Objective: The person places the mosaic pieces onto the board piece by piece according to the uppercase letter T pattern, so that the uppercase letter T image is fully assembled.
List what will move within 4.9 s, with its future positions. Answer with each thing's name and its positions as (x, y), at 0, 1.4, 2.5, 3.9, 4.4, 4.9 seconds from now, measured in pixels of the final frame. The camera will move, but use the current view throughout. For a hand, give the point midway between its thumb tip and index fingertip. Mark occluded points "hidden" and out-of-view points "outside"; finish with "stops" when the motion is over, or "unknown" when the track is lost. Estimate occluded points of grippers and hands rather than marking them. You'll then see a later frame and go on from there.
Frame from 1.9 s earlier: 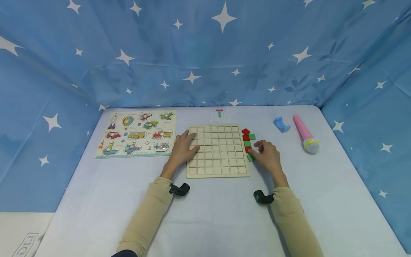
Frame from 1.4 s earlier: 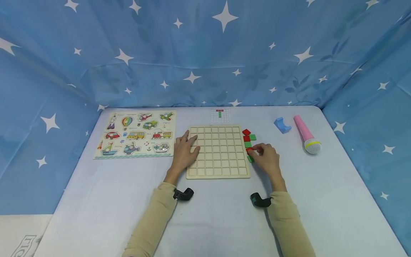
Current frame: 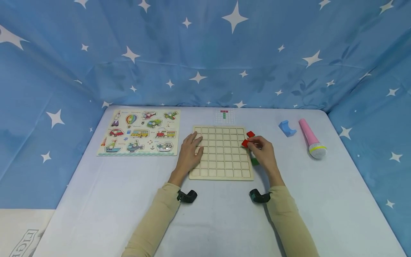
red square mosaic tile: (245, 143) (226, 138) (217, 136) stops
left hand: (205, 142) (210, 145) (212, 146) unknown
right hand: (252, 142) (232, 136) (221, 133) (219, 134) (229, 132) (244, 131)

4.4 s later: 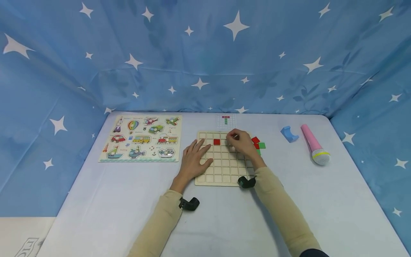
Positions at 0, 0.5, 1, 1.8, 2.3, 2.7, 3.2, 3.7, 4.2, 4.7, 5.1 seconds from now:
red square mosaic tile: (256, 140) (256, 140) (256, 140) (255, 140) (254, 138) (247, 137) (241, 137) (234, 138) (230, 140) (227, 141) (224, 142)
right hand: (231, 137) (246, 137) (262, 138) (262, 139) (262, 136) (254, 136) (248, 137) (241, 137) (236, 138) (233, 140) (231, 141)

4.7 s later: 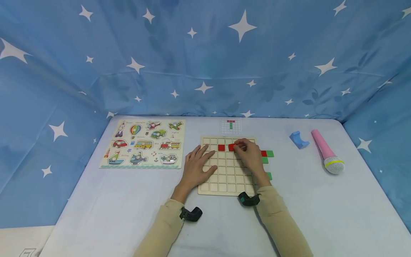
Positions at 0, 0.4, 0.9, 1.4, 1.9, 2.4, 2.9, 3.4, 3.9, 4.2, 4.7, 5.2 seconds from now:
right hand: (238, 145) (236, 146) (235, 148) (234, 147) (236, 147) (244, 146) (257, 149) (265, 152) stops

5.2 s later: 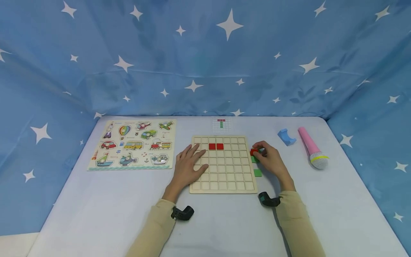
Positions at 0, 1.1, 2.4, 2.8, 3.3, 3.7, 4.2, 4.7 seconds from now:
red square mosaic tile: (254, 151) (250, 150) (242, 147) (237, 146) (233, 145) (231, 145) (228, 146) (228, 147)
right hand: (258, 150) (256, 147) (248, 145) (243, 143) (238, 142) (237, 143) (234, 143) (233, 144)

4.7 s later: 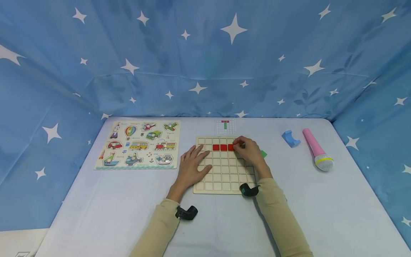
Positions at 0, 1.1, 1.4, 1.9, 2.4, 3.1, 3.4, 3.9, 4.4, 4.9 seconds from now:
green square mosaic tile: (264, 153) hidden hidden (265, 154) (264, 154) (264, 153) (263, 151) (257, 147) (249, 148) (242, 148)
right hand: (237, 145) (252, 145) (257, 145) (271, 154) (270, 155) (270, 154) (270, 152) (264, 145) (256, 145) (249, 145)

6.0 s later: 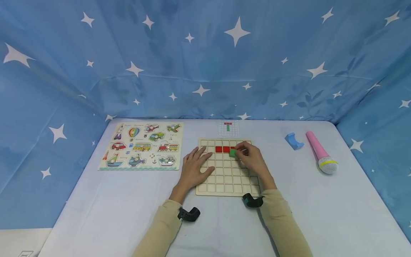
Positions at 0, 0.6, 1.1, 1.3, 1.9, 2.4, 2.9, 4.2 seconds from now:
right hand: (239, 151) (235, 153) (233, 154) (233, 155) (232, 156) (235, 153) (249, 155) (269, 177)

